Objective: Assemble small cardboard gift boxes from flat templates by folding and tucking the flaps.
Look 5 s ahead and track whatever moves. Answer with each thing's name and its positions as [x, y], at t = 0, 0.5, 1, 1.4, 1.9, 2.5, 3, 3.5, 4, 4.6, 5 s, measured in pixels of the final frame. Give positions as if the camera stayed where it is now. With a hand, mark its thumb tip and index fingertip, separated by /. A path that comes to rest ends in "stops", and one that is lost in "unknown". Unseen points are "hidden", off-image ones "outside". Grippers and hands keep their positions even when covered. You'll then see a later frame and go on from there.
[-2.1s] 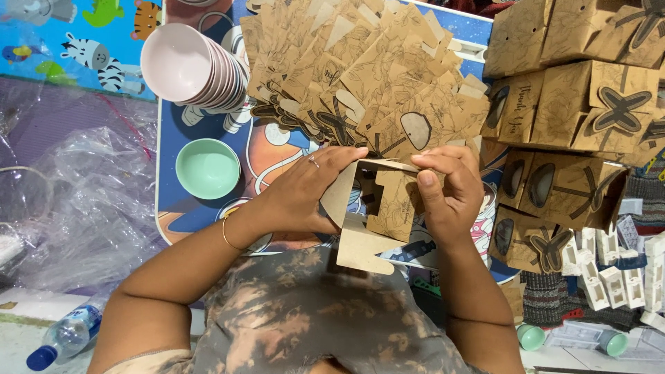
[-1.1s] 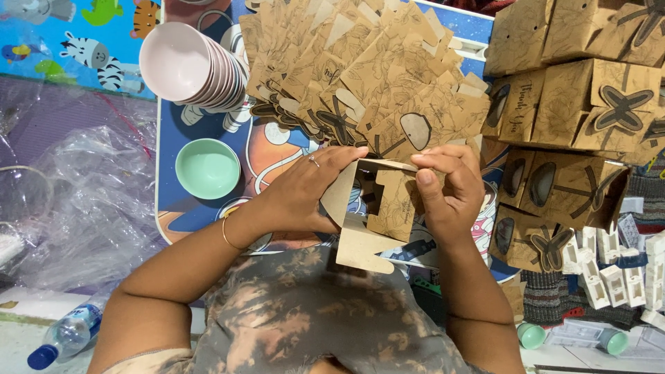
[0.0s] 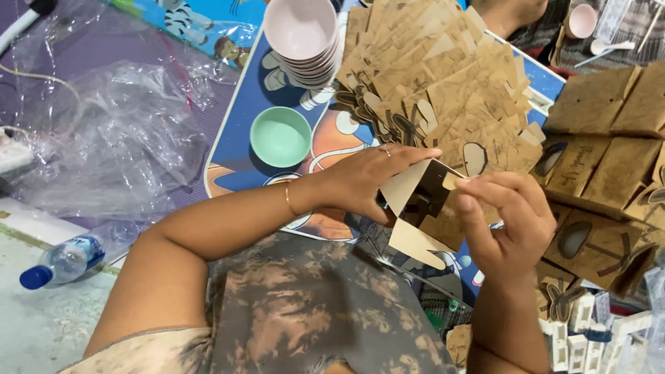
brown floral cardboard gift box: [426, 208] [435, 207] [421, 202] [440, 192] [434, 187] [439, 186] [438, 187] [434, 184] [432, 186] [437, 184] [437, 183]
left hand: [394, 222]/[437, 152] [406, 222]/[443, 149] [394, 225]/[434, 157] [396, 220]/[436, 169] [415, 210]/[412, 191] [416, 212]/[438, 207] [421, 216]/[434, 204] [420, 214]/[429, 199] stops
right hand: [465, 194]/[462, 185] [492, 169]/[499, 147] [472, 172]/[469, 153] [455, 202]/[488, 159] [456, 204]/[464, 180] [459, 200]/[462, 179] [458, 196]/[460, 177] [452, 195]/[456, 174] stops

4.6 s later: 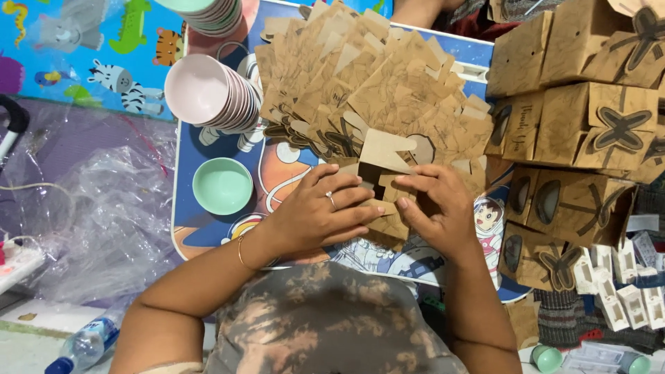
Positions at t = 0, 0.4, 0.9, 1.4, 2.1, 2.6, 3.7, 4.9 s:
brown floral cardboard gift box: [381, 195] [382, 194] [380, 195] [379, 197] [379, 195] [380, 196] [378, 198] [367, 212]
right hand: [401, 198]/[400, 178] [399, 202]/[398, 181] [399, 203]/[397, 182] [398, 201]/[396, 183] [398, 199]/[396, 179] [399, 198]/[397, 179] [398, 198]/[396, 180] [379, 227]/[367, 203]

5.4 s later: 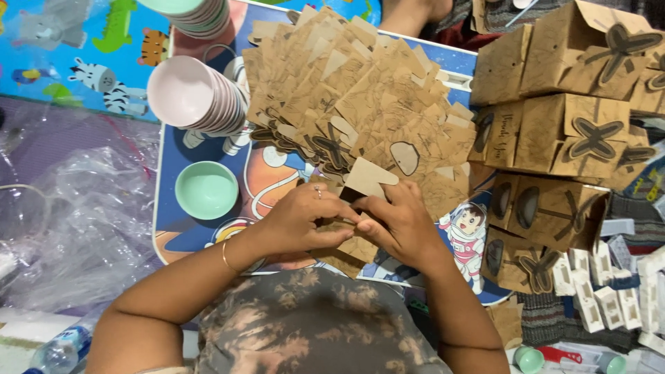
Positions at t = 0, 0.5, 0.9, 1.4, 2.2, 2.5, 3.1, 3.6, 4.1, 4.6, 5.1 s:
brown floral cardboard gift box: [354, 215] [355, 218] [357, 221] [361, 222] [393, 228] [389, 192] [378, 191] [365, 168] [363, 160] [360, 167] [358, 161]
left hand: [354, 233]/[359, 224] [353, 230]/[357, 227] [345, 221]/[348, 222] [352, 238]/[341, 219] [333, 222]/[335, 154] [348, 223]/[339, 152] [342, 263]/[356, 187] [339, 199]/[345, 189] [336, 206]/[348, 178] [343, 221]/[351, 227] [352, 205]/[357, 174]
right hand: [360, 226]/[354, 206] [361, 234]/[357, 203] [362, 237]/[362, 202] [365, 233]/[365, 191] [461, 204]/[468, 193] [470, 199]/[480, 189] [459, 191]/[467, 181] [427, 205]/[432, 192] [419, 200]/[421, 186] [418, 194]/[416, 181] [395, 215]/[401, 200]

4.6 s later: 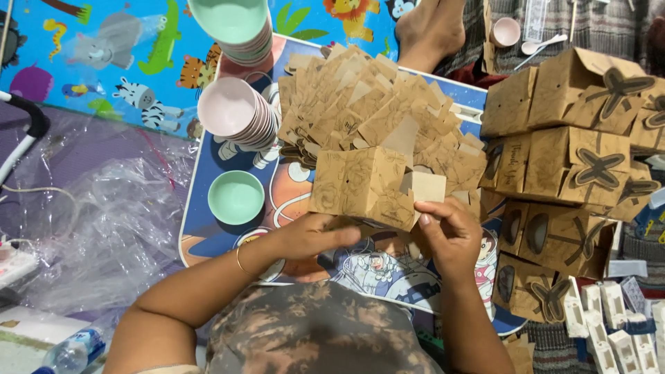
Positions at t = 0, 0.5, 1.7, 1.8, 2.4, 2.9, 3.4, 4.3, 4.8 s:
brown floral cardboard gift box: [369, 187] [367, 181] [380, 226] [377, 226] [369, 196] stops
left hand: [351, 234]/[357, 242] [360, 219]/[366, 193] [341, 224]/[365, 213] [346, 223]/[366, 210] [345, 223]/[343, 176] [341, 217]/[341, 176] [344, 224]/[342, 178] [355, 245]/[352, 193] [353, 245]/[349, 195]
right hand: [421, 215]/[420, 202] [399, 234]/[405, 219] [419, 283]/[439, 231] [417, 283]/[441, 238] [399, 276]/[424, 246] [397, 268]/[410, 243] [398, 277]/[407, 248] [402, 248]/[413, 250] [407, 241]/[418, 243]

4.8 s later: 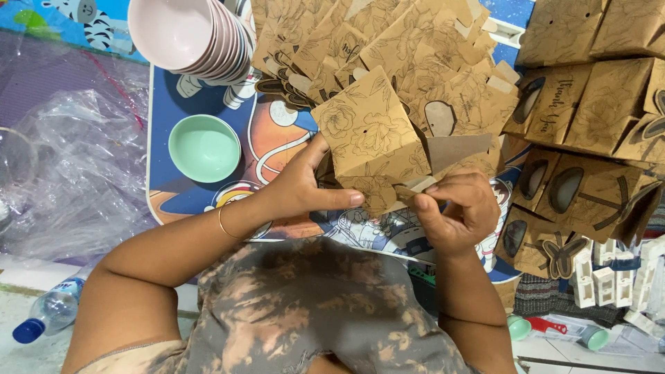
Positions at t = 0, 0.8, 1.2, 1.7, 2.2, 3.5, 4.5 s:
left hand: [356, 200]/[352, 137] [350, 196]/[351, 131] [355, 201]/[357, 139] [348, 187]/[349, 122] [356, 185]/[355, 119] [347, 172]/[347, 116] [353, 183]/[353, 129]
right hand: [420, 195]/[432, 196] [429, 184]/[444, 173] [418, 180]/[436, 171] [425, 181]/[434, 167] [436, 175]/[433, 161] [447, 160]/[484, 131] [439, 217]/[434, 166]

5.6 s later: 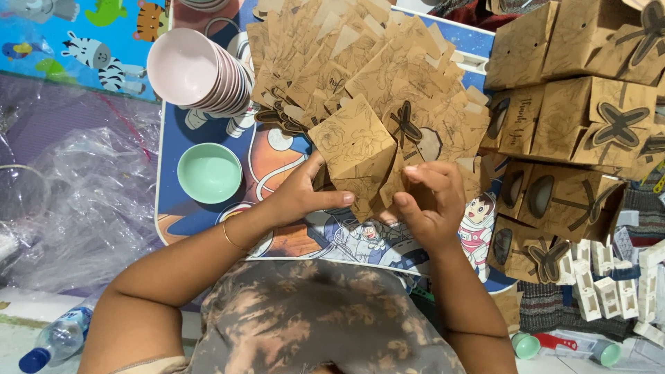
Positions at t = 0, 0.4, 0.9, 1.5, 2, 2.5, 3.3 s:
left hand: [349, 197]/[347, 148] [353, 205]/[350, 154] [354, 210]/[351, 160] [354, 211]/[351, 159] [352, 208]/[347, 153] [352, 210]/[350, 155] [350, 212]/[349, 165]
right hand: [400, 193]/[410, 169] [379, 208]/[414, 162] [378, 200]/[416, 159] [384, 190]/[421, 155] [392, 187]/[416, 153] [394, 190]/[412, 157] [389, 186]/[407, 163]

